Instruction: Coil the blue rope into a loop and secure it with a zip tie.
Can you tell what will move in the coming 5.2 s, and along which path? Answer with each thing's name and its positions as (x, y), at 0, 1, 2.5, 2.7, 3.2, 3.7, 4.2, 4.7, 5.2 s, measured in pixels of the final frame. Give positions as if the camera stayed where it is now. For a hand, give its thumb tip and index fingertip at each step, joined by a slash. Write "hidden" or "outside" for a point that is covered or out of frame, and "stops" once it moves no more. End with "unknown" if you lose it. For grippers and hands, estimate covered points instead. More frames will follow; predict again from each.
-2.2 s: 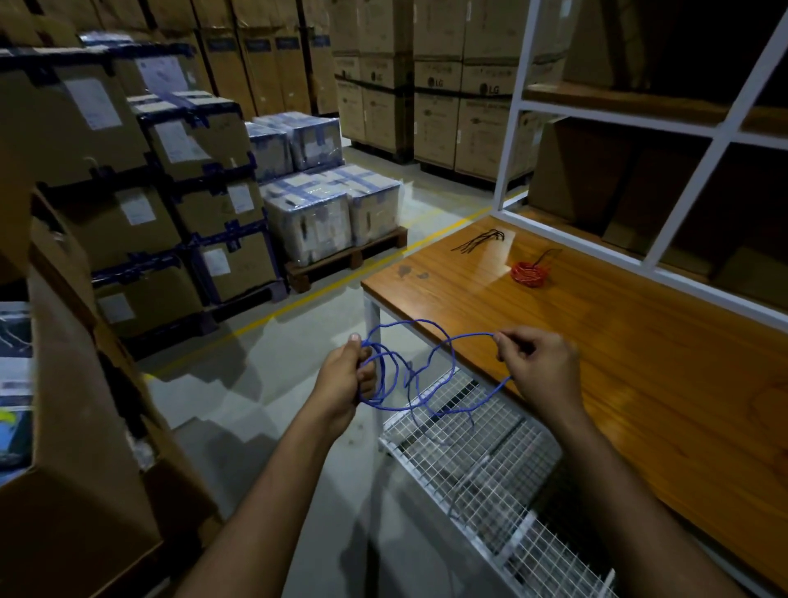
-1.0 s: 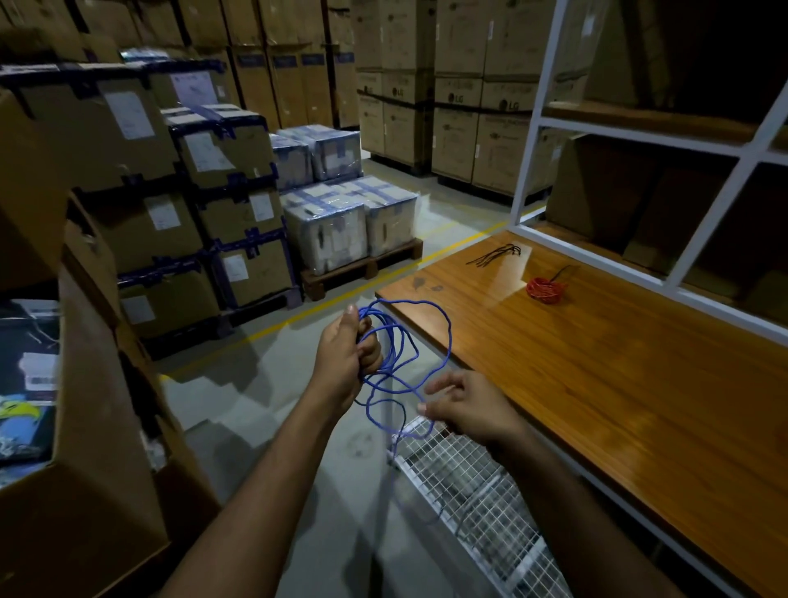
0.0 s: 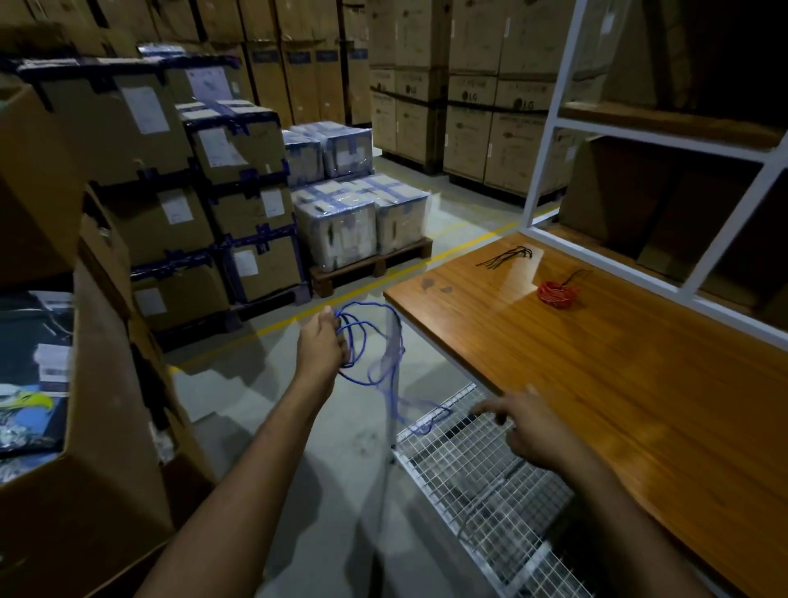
blue rope: (371, 346) (366, 356) (407, 387) (405, 388) (398, 377) (410, 366) (444, 379) (458, 380) (458, 378)
left hand: (325, 309)/(330, 329) (327, 306)/(330, 330) (392, 306)/(394, 339) (383, 305)/(393, 335) (355, 313)/(366, 342) (324, 332)/(340, 361) (407, 315)/(416, 339) (417, 319)/(431, 343) (422, 329)/(435, 358)
right hand: (509, 434)/(468, 413) (405, 390)/(400, 391) (411, 351)/(417, 348) (403, 350)/(414, 355) (435, 353)/(428, 352) (520, 300)/(522, 294) (502, 322)/(502, 320) (522, 331)/(522, 328) (525, 325)/(524, 324)

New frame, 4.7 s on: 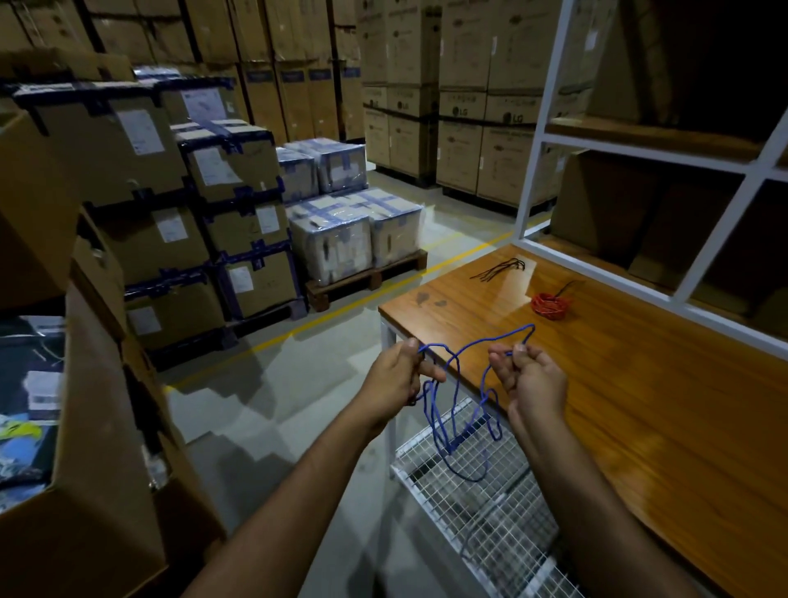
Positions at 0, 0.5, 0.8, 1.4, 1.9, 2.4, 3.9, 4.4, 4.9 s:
blue rope: (453, 397) (453, 396) (445, 395) (422, 393) (414, 373) (398, 376) (423, 390) (379, 381) (403, 380)
left hand: (410, 337)/(425, 361) (416, 347)/(429, 376) (415, 340)/(415, 371) (395, 343)/(397, 375) (333, 328)/(336, 355) (328, 325)/(337, 348) (391, 338)/(399, 366) (355, 317)/(376, 347) (386, 321)/(383, 345)
right hand: (515, 346)/(515, 343) (518, 340)/(517, 339) (515, 362)/(534, 338) (467, 340)/(474, 339) (555, 369)/(558, 384) (514, 362)/(506, 357) (458, 355)/(447, 351) (506, 398)/(503, 404) (408, 343)/(401, 334)

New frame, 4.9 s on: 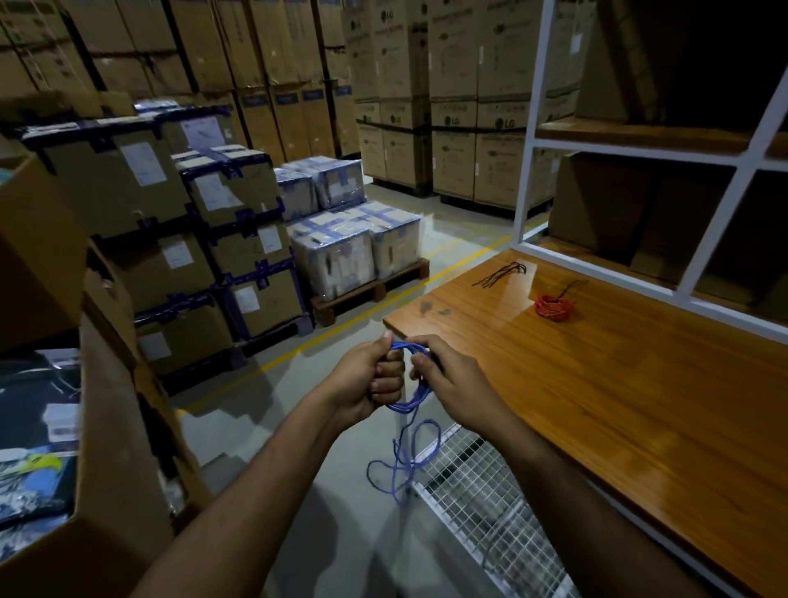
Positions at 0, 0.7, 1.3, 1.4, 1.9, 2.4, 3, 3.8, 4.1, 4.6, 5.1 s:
blue rope: (410, 392) (455, 301) (521, 291) (517, 295) (550, 305) (500, 283) (511, 283) (471, 274) (479, 285) (529, 319) (503, 315)
left hand: (390, 334)/(388, 358) (425, 266)/(421, 283) (486, 259)/(494, 275) (495, 263)/(507, 282) (520, 264)/(532, 284) (463, 242)/(470, 258) (454, 251)/(466, 270) (435, 246)/(450, 263) (440, 251)/(453, 271) (502, 277)/(512, 301) (472, 275)/(467, 295)
right hand: (413, 355)/(405, 346) (529, 382)/(516, 377) (548, 327)/(528, 335) (542, 298)/(528, 293) (545, 251)/(557, 263) (549, 323)/(538, 318) (541, 313)/(534, 322) (564, 356)/(548, 355) (534, 359)/(515, 366) (541, 274)/(533, 282) (577, 267)/(540, 293)

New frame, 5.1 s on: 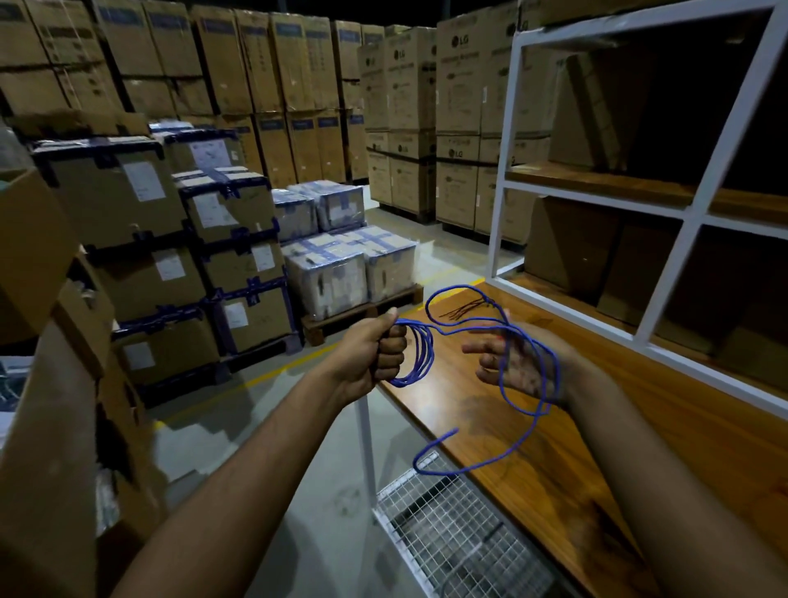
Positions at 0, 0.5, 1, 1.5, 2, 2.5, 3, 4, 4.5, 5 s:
blue rope: (424, 353) (420, 344) (410, 338) (393, 331) (381, 333) (373, 337) (387, 330) (409, 327) (411, 332) (416, 354)
left hand: (396, 312)/(385, 332) (395, 304)/(386, 324) (388, 295)/(381, 315) (366, 288)/(359, 309) (354, 294)/(349, 315) (345, 300)/(338, 321) (360, 291)/(356, 313) (382, 287)/(377, 312) (387, 299)/(385, 319) (404, 311)/(415, 338)
right hand: (498, 310)/(465, 334) (504, 341)/(506, 310) (432, 344)/(433, 328) (421, 371)/(417, 388) (427, 361)/(422, 386) (494, 364)/(487, 356) (474, 349)/(478, 358) (419, 367)/(408, 380) (415, 385)/(400, 387) (427, 346)/(417, 353)

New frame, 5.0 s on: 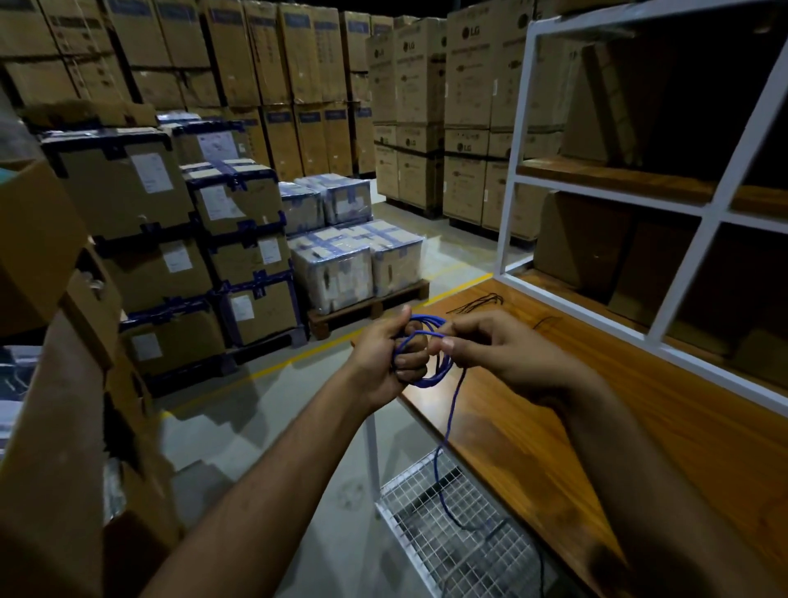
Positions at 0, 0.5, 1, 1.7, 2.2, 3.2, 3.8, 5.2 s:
blue rope: (425, 351) (434, 359) (394, 322) (419, 371) (425, 373) (387, 347) (424, 402) (424, 387)
left hand: (413, 307)/(424, 335) (415, 315)/(414, 341) (370, 290)/(371, 308) (403, 327)/(413, 355) (406, 333)/(416, 360) (360, 315)/(363, 337) (407, 355)/(418, 382) (393, 351)/(403, 375)
right hand: (437, 344)/(426, 351) (448, 323)/(453, 353) (434, 400)/(432, 415) (419, 357)/(441, 361) (434, 342)/(439, 363) (428, 427)/(426, 437) (429, 378)/(436, 387) (439, 428)/(436, 418)

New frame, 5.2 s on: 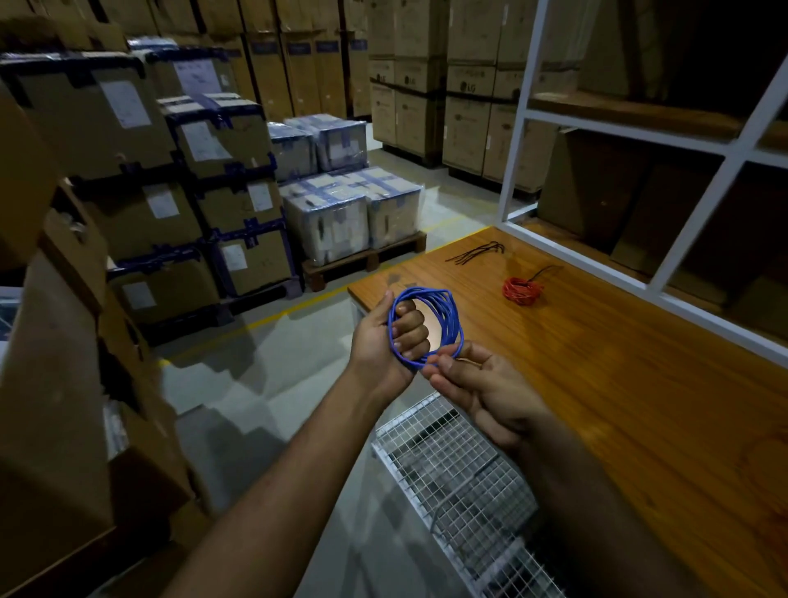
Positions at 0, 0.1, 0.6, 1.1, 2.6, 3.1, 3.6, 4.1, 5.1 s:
blue rope: (426, 327) (428, 326) (427, 343) (435, 373) (512, 379) (497, 369) (444, 306) (396, 283) (406, 282)
left hand: (393, 291)/(404, 315) (391, 292)/(403, 314) (394, 313)/(408, 335) (412, 329)/(426, 352) (486, 310)/(513, 357) (470, 296)/(492, 339) (428, 270)/(445, 300) (385, 259)/(391, 269) (393, 266)/(403, 268)
right hand: (441, 366)/(438, 358) (439, 366)/(438, 358) (417, 381)/(455, 394) (443, 323)/(436, 344) (534, 355)/(510, 332) (505, 332)/(513, 353) (447, 274)/(447, 295) (399, 255)/(397, 271) (451, 275)/(470, 270)

